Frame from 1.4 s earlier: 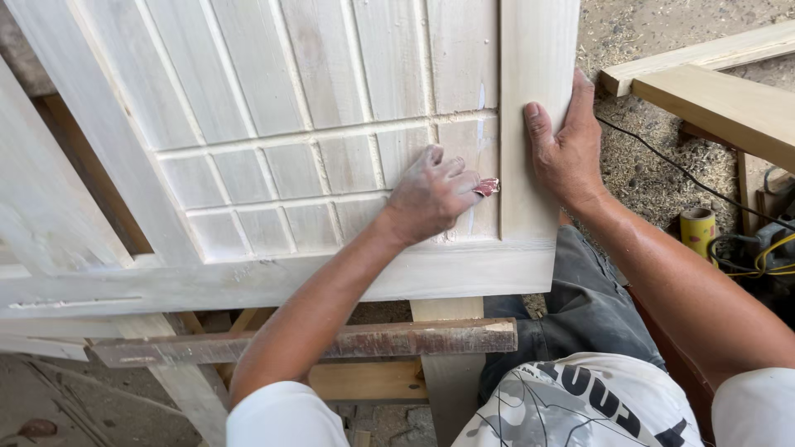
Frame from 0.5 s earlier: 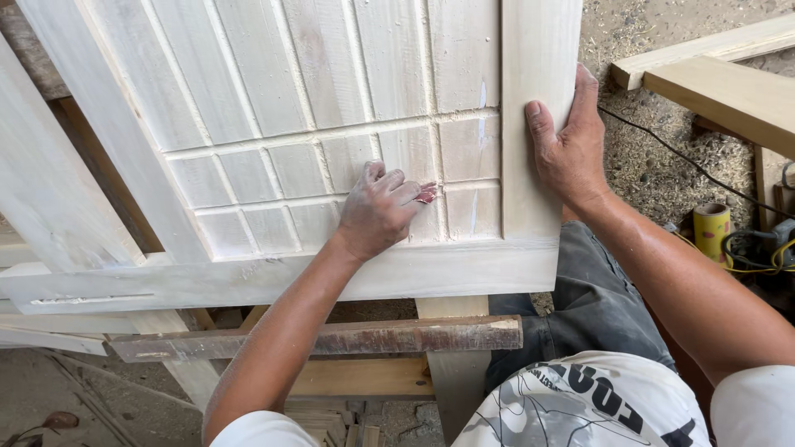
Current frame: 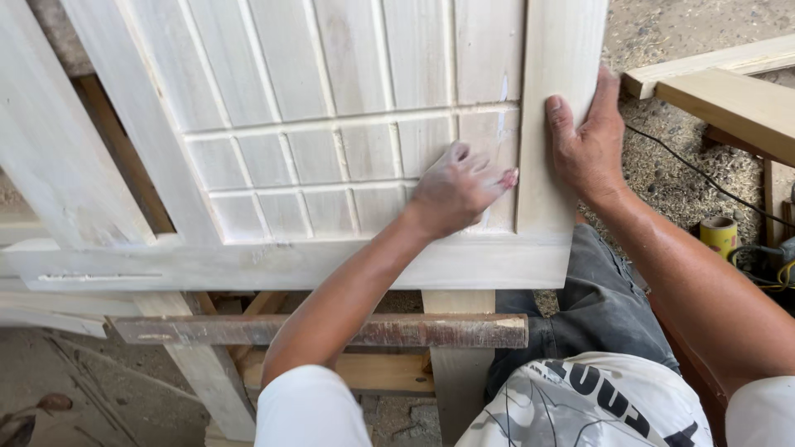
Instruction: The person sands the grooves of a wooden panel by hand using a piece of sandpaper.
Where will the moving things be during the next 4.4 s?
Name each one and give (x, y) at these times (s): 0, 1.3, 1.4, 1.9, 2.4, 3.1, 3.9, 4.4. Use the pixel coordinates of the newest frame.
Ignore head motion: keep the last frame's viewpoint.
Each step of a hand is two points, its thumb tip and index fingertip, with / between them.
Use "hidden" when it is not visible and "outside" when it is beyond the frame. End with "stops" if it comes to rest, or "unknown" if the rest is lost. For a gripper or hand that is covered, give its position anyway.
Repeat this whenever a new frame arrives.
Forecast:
folded dark red sandpaper: (507, 179) (426, 175) (492, 188) (464, 191) (382, 190) (487, 182) (424, 179) (486, 182)
left hand: (480, 188)/(478, 189) (436, 183)/(430, 183) (487, 177)/(478, 183) (461, 193)/(459, 193) (402, 195)/(398, 195) (466, 181)/(472, 182) (418, 188)/(427, 183) (486, 186)/(484, 179)
right hand: (548, 100)/(584, 66) (564, 97)/(600, 63) (550, 100)/(585, 65) (555, 102)/(587, 74) (556, 105)/(592, 75) (559, 104)/(589, 72) (558, 100)/(590, 70) (552, 100)/(585, 69)

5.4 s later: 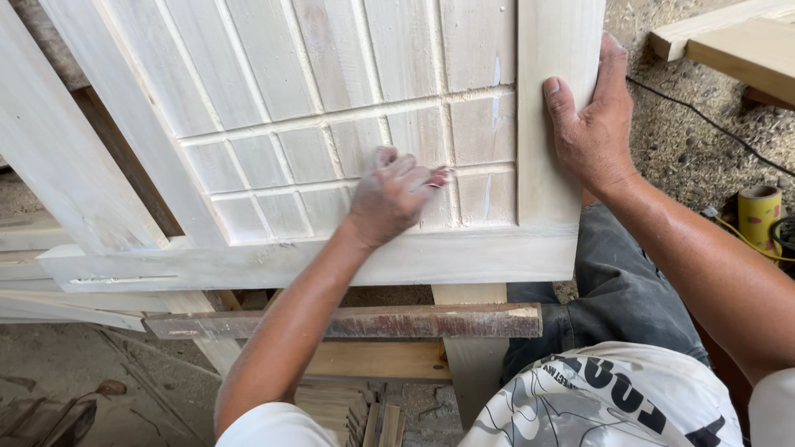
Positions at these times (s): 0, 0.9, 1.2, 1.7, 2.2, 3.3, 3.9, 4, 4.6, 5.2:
folded dark red sandpaper: (436, 178) (438, 173) (375, 132) (455, 118) (462, 104) (410, 106) (440, 102) (414, 110) (431, 169) (454, 249)
left hand: (443, 181)/(436, 183) (424, 172)/(432, 183) (376, 144)/(389, 137) (456, 118)/(451, 121) (460, 108)/(453, 114) (420, 103)/(414, 112) (451, 99)/(445, 107) (427, 108)/(425, 115) (479, 52)/(489, 16) (431, 242)/(438, 204)
right hand: (553, 83)/(589, 44) (549, 82)/(589, 34) (552, 85)/(588, 42) (546, 90)/(586, 38) (551, 90)/(590, 38) (549, 84)/(588, 30) (558, 83)/(597, 33) (556, 84)/(594, 30) (558, 81)/(599, 32) (512, 199)/(488, 183)

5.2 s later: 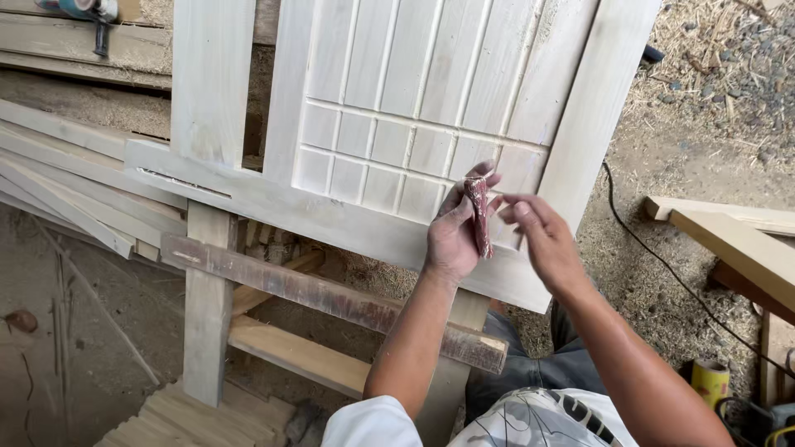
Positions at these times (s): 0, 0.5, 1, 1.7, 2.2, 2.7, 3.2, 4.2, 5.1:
folded dark red sandpaper: (478, 214) (509, 218) (540, 198) (567, 211) (501, 266) (578, 263) (638, 130) (592, 101) (509, 116)
left hand: (467, 200)/(480, 181) (479, 213)/(485, 211) (504, 199)/(506, 195) (543, 249)/(530, 258) (492, 300)/(485, 290) (566, 263)/(576, 252) (608, 183)/(579, 171) (600, 112)/(600, 119) (559, 184)/(576, 202)
right hand: (523, 209)/(509, 201) (526, 218)/(526, 215) (591, 189)/(547, 201) (602, 167)/(608, 181) (533, 259)/(523, 257) (553, 252)/(538, 242) (635, 153)/(610, 148) (604, 84)/(604, 93) (517, 97)/(518, 114)

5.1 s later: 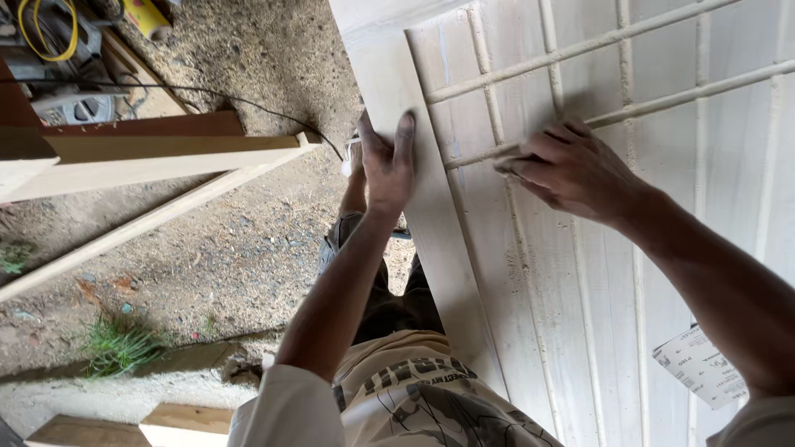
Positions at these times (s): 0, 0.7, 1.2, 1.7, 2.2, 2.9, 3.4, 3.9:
folded dark red sandpaper: (512, 163) (513, 157) (515, 165) hidden hidden (497, 164) (462, 173) (504, 158)
left hand: (412, 120)/(380, 109) (412, 118)/(385, 104) (426, 128)/(404, 114) (437, 145)/(397, 136) (444, 128)/(398, 120) (406, 127)/(380, 110) (411, 119)/(386, 102) (410, 120)/(382, 103)
right hand: (514, 185)/(504, 169) (534, 168)/(518, 164) (531, 172)/(500, 163) unknown

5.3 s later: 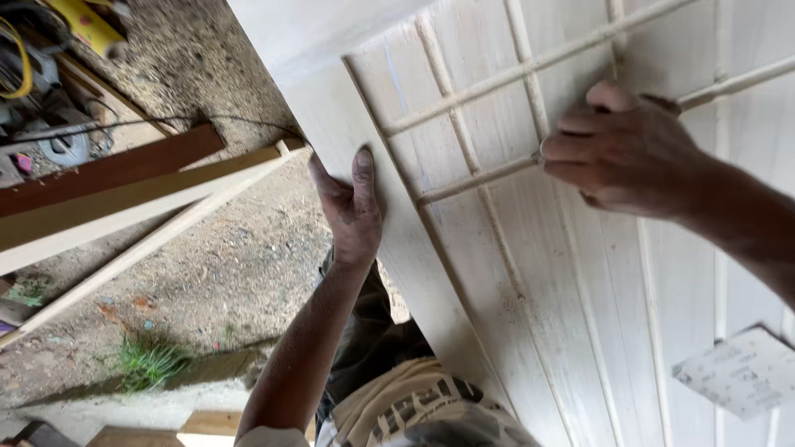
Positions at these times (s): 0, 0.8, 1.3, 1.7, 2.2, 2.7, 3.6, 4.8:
folded dark red sandpaper: (544, 154) (427, 193) (482, 188) (483, 187) (534, 168) (474, 202) (467, 176) (456, 116)
right hand: (569, 160)/(550, 169) (458, 197)/(454, 201) (486, 188)/(477, 199) (504, 188)/(508, 201) (520, 176)/(520, 174) (469, 197)/(469, 190) (465, 173)/(459, 158) (456, 127)/(451, 107)

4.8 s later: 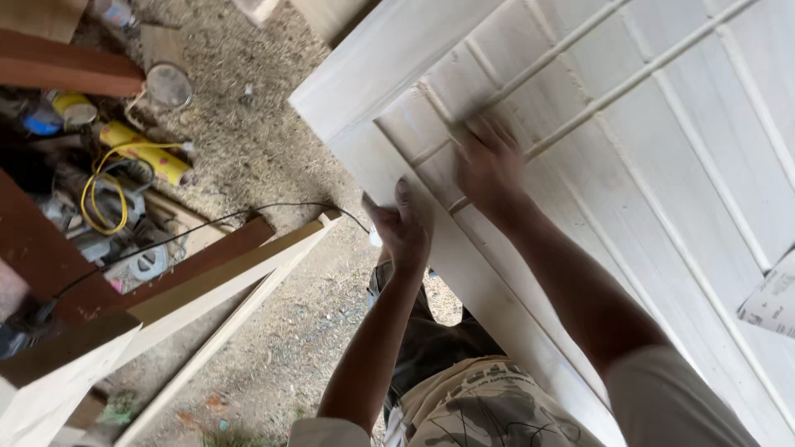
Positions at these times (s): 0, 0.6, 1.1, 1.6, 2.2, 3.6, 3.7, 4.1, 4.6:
folded dark red sandpaper: (457, 134) (500, 194) (508, 108) (562, 180) (647, 201) (572, 75) (562, 59) (574, 90) (681, 247)
left hand: (402, 186)/(371, 180) (399, 190)/(373, 179) (400, 190)/(375, 181) (397, 188)/(375, 184) (396, 191)/(369, 181) (397, 191)/(371, 181) (396, 189)/(375, 180) (399, 200)/(377, 186) (516, 146)/(539, 118)
right hand: (460, 142)/(452, 129) (499, 199)/(494, 192) (519, 123)/(513, 120) (551, 160)/(539, 150) (639, 204)/(633, 206) (583, 100)/(578, 85) (573, 91)/(568, 76) (582, 113)/(571, 98) (727, 231)/(702, 226)

